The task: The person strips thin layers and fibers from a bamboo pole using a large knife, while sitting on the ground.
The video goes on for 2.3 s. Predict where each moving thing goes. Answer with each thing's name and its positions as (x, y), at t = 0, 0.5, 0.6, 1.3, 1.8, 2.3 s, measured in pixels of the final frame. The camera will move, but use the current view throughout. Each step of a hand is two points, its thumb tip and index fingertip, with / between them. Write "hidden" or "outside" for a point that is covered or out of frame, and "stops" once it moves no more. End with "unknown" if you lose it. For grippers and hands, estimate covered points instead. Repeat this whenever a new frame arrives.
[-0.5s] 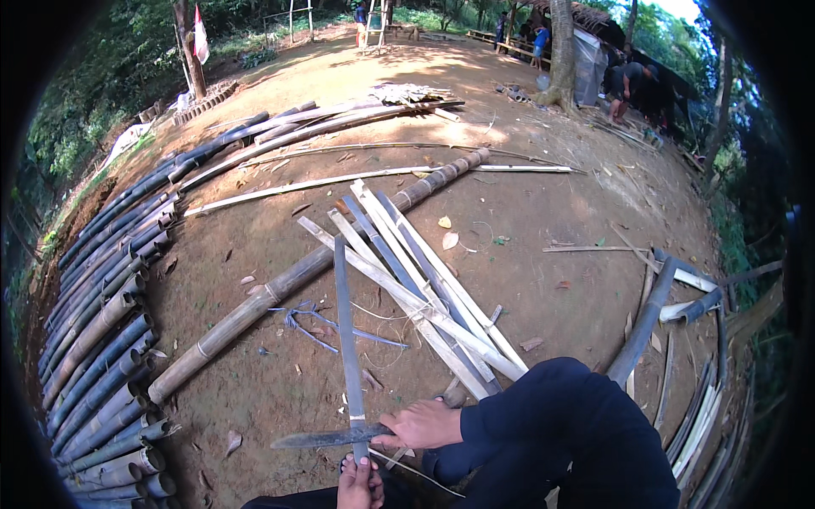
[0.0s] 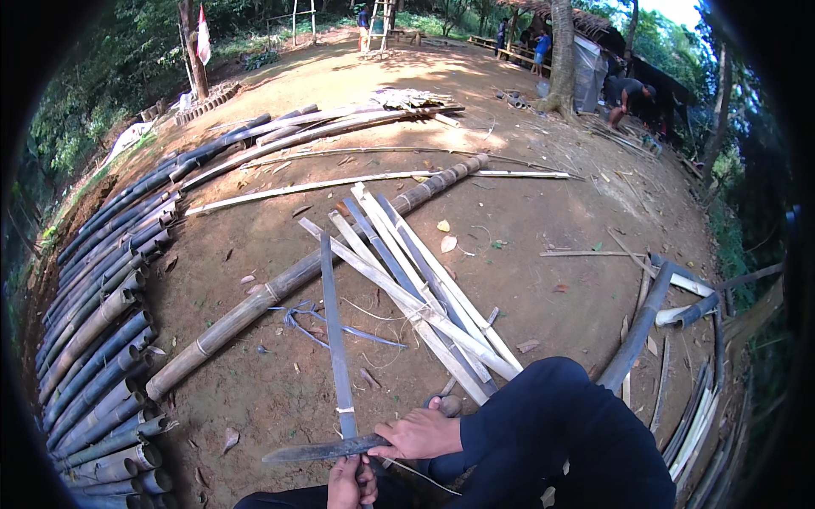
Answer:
large dark knife: (331, 449) (345, 361) (345, 362) (323, 452) (329, 435) (331, 479)
long flat bamboo strip: (339, 363) (341, 373) (343, 374) (352, 417) (345, 411) (349, 431)
left hand: (353, 453)/(367, 462) (349, 447)/(364, 457) (354, 448)/(365, 456) (360, 458)/(374, 474) (359, 461)/(373, 475) (363, 468)/(364, 471)
right hand: (375, 444)/(391, 425) (351, 415)/(358, 420) (353, 416)/(359, 422) (370, 453)/(386, 428) (373, 435)/(393, 414) (373, 479)/(397, 466)

